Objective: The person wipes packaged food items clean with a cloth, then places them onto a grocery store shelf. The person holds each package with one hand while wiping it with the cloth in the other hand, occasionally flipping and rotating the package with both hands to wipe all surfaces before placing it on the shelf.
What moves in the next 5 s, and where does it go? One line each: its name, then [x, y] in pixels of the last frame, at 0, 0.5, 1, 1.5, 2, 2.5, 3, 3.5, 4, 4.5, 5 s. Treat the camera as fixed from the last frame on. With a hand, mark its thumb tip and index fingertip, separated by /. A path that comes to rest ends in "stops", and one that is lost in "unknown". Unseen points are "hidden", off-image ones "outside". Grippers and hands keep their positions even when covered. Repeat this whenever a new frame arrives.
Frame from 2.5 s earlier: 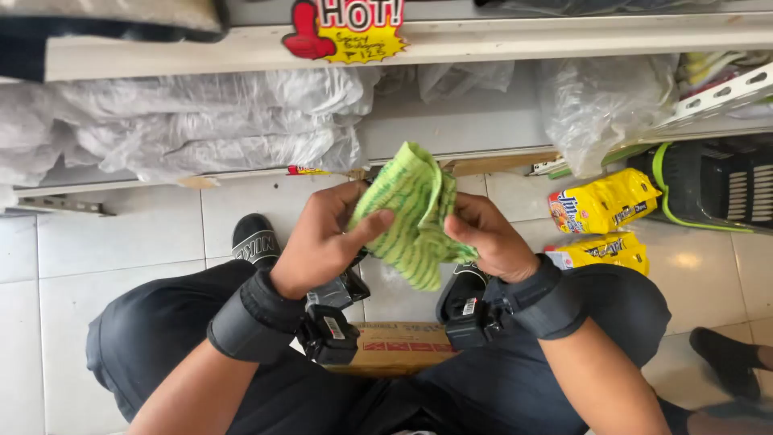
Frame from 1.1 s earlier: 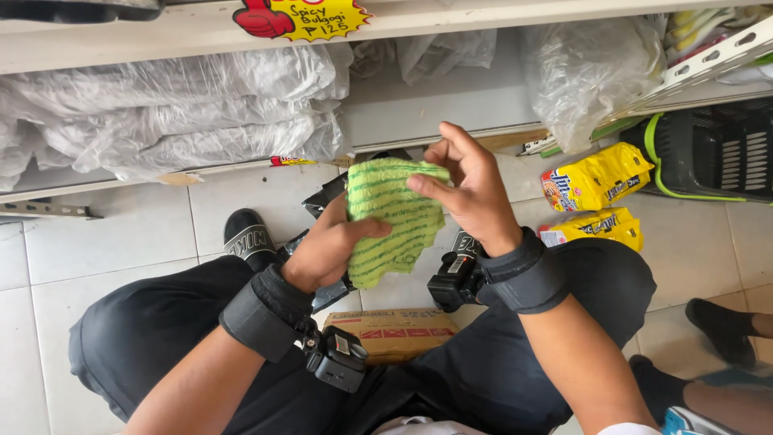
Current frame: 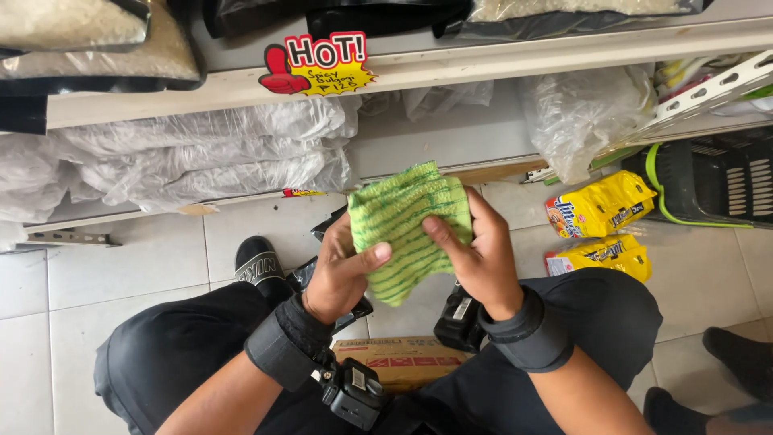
green striped cloth: [408, 230] [406, 246] [417, 240] [472, 198] [524, 247] [522, 241] [453, 208] [431, 189] [467, 206] [442, 217] [404, 235]
black and clear pack of white noodles: [332, 296] [332, 296] [332, 296] [332, 296] [341, 291] [333, 305] [362, 243] [413, 210] [446, 225] [405, 218] [402, 259]
left hand: [388, 248]/[396, 202] [373, 212]/[402, 208] [399, 236]/[396, 202] [355, 209]/[359, 209] [337, 264]/[297, 263] [332, 287]/[302, 288] [339, 212]/[309, 240] [396, 177]/[387, 171] [421, 225]/[401, 232] [377, 216]/[366, 227] [389, 255]/[383, 245]
right hand: [426, 220]/[426, 189] [428, 245]/[433, 185] [441, 246]/[419, 208] [527, 189]/[481, 171] [534, 262]/[527, 222] [529, 255]/[518, 215] [459, 221]/[450, 197] [437, 210]/[424, 167] [464, 228]/[460, 195] [446, 228]/[438, 200] [413, 231]/[411, 202]

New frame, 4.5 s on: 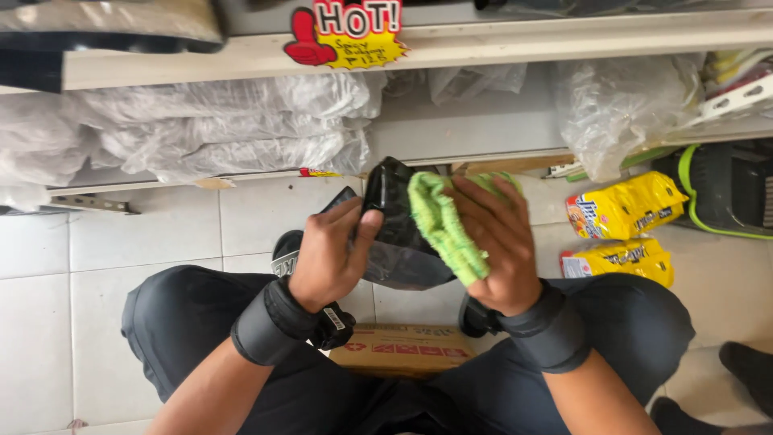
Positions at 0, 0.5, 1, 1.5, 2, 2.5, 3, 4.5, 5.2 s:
green striped cloth: [447, 224] [406, 240] [428, 216] [402, 250] [562, 191] [434, 220] [455, 218] [559, 165] [533, 158]
black and clear pack of white noodles: [405, 230] [399, 272] [408, 272] [382, 293] [383, 249] [407, 283] [407, 285] [413, 223] [401, 225]
left hand: [380, 217]/[369, 227] [390, 258]/[385, 247] [385, 256]/[380, 253] [376, 260]/[378, 249] [353, 227]/[353, 227] [394, 258]/[372, 263] [395, 264]/[376, 265] [352, 202]/[357, 186] [343, 195]/[365, 191]
right hand: [450, 236]/[443, 206] [416, 236]/[416, 206] [436, 226]/[433, 212] [403, 286]/[408, 258] [577, 191]/[583, 172] [406, 253]/[419, 209] [450, 216]/[441, 206] [528, 187]/[537, 150] [508, 178]/[507, 145]

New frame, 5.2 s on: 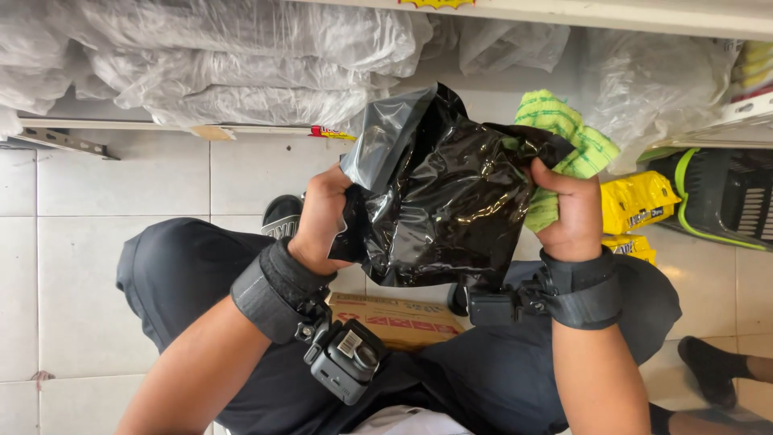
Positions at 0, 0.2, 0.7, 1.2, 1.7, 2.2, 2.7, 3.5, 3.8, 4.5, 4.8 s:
green striped cloth: [565, 143] [586, 144] [400, 306] [588, 252] [542, 241] [535, 246] [445, 253] [373, 304] [443, 323] [442, 228] [495, 190]
black and clear pack of white noodles: [444, 193] [426, 182] [404, 171] [426, 190] [419, 212] [414, 217] [410, 214] [396, 187] [390, 181] [338, 179] [382, 222]
left hand: [364, 160]/[388, 158] [358, 160]/[382, 156] [352, 166]/[381, 153] [364, 158]/[390, 158] [372, 165]/[398, 173] [373, 178]/[391, 180] [389, 192]/[412, 183] [362, 182]/[371, 158] [315, 158]/[346, 147] [261, 173]/[297, 153] [323, 194]/[333, 175]
right hand: [536, 161]/[538, 127] [577, 146]/[591, 118] [393, 335]/[384, 313] [578, 258]/[600, 226] [518, 224]/[546, 216] [506, 228]/[536, 219] [437, 249]/[445, 233] [374, 313]/[364, 289] [435, 323]/[444, 299] [434, 258]/[432, 224] [505, 211]/[487, 176]

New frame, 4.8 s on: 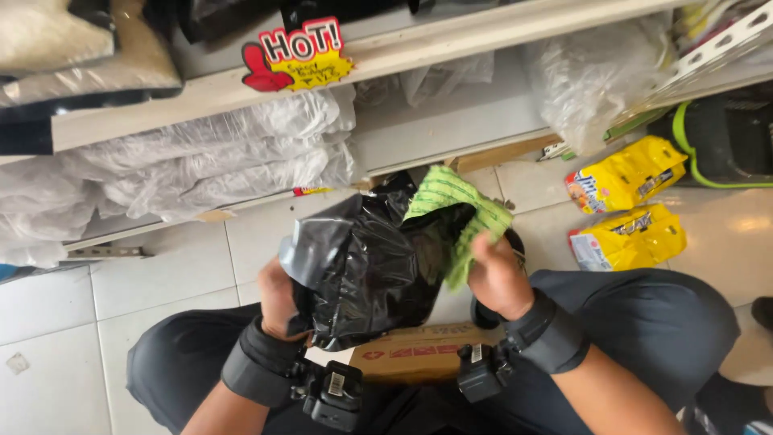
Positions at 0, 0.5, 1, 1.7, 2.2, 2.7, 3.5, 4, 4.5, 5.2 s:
green striped cloth: [465, 211] [486, 244] [456, 277] [523, 280] [524, 341] [524, 305] [500, 301] [498, 298] [506, 308] [520, 273]
black and clear pack of white noodles: [368, 266] [417, 261] [350, 252] [408, 277] [387, 344] hidden hidden hidden outside hidden
left hand: [310, 253]/[317, 233] [432, 344]/[378, 223] [307, 246]/[349, 228] [404, 421]/[270, 288] [360, 423]/[369, 372] unknown
right hand: [477, 229]/[456, 199] [456, 252]/[461, 223] [465, 272]/[461, 255] [508, 278]/[509, 236] [563, 331]/[490, 279] [520, 309]/[488, 242] [483, 315]/[459, 262] [477, 311]/[461, 256] [488, 330]/[464, 273] [495, 280]/[496, 231]

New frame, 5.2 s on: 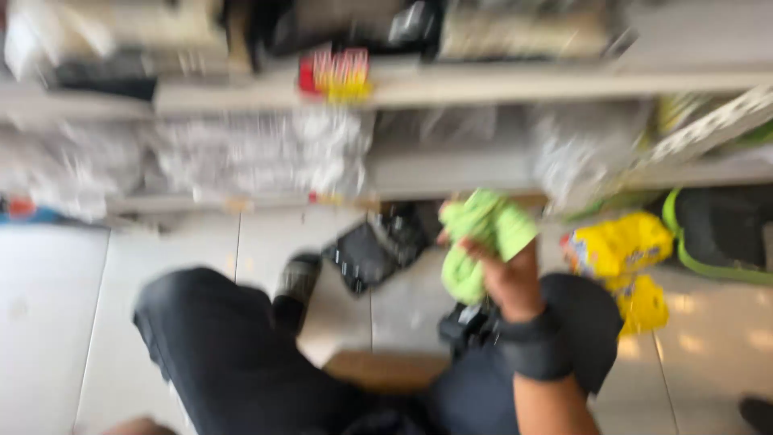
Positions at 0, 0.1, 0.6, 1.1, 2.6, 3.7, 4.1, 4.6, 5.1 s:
green striped cloth: [483, 239] [503, 223] [442, 224] [442, 252] [420, 270] [559, 146] [370, 292] [536, 183] [470, 281]
black and clear pack of white noodles: [362, 255] [362, 255] [362, 255] [337, 264] [359, 289] [414, 226] [375, 202] [380, 219] [384, 209]
left hand: [312, 366]/[320, 335] [295, 372]/[302, 341] [361, 228]/[348, 233] [354, 281]/[340, 293] [374, 265]/[397, 267] [404, 283]/[408, 252] [367, 237]/[373, 216] [367, 258]/[374, 222] [378, 252]/[380, 216]
right hand: [461, 240]/[468, 204] [482, 221]/[492, 187] [432, 236]/[431, 208] [452, 254]/[439, 234] [419, 326]/[393, 243] [540, 142]/[563, 123] [368, 348]/[348, 297] [563, 197]/[550, 147] [466, 302]/[475, 282]

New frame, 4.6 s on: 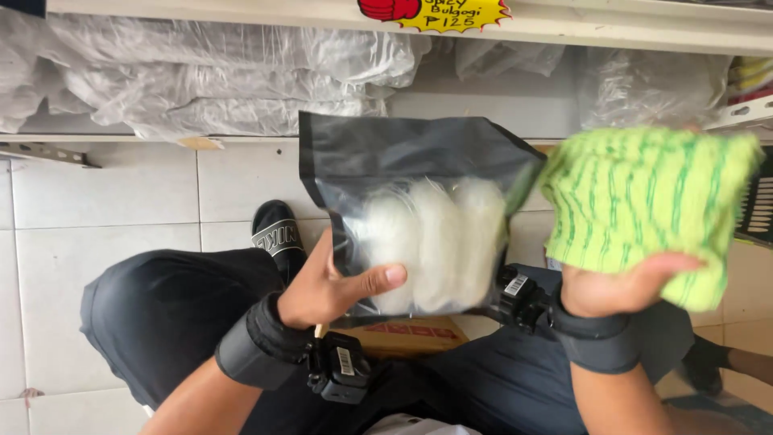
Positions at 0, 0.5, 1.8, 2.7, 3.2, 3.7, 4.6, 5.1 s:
green striped cloth: [646, 208] [537, 321] [545, 224] [561, 215] [549, 220] [550, 225] [552, 231] [543, 241]
black and clear pack of white noodles: [417, 217] [422, 204] [457, 211] [476, 200] [472, 203] [467, 210] [472, 204] [463, 199]
left hand: [403, 276]/[403, 214] [414, 264]/[411, 206] [444, 249]/[423, 191] [438, 240]/[419, 206] [436, 240]/[416, 206] [440, 240]/[427, 199] [439, 244]/[424, 203] [434, 245]/[428, 202]
right hand: [699, 247]/[672, 157] [541, 359]/[535, 314] [481, 250]/[490, 194] [496, 238]/[511, 182] [486, 242]/[500, 187] [488, 252]/[500, 189] [488, 257]/[494, 201] [475, 268]/[478, 226]

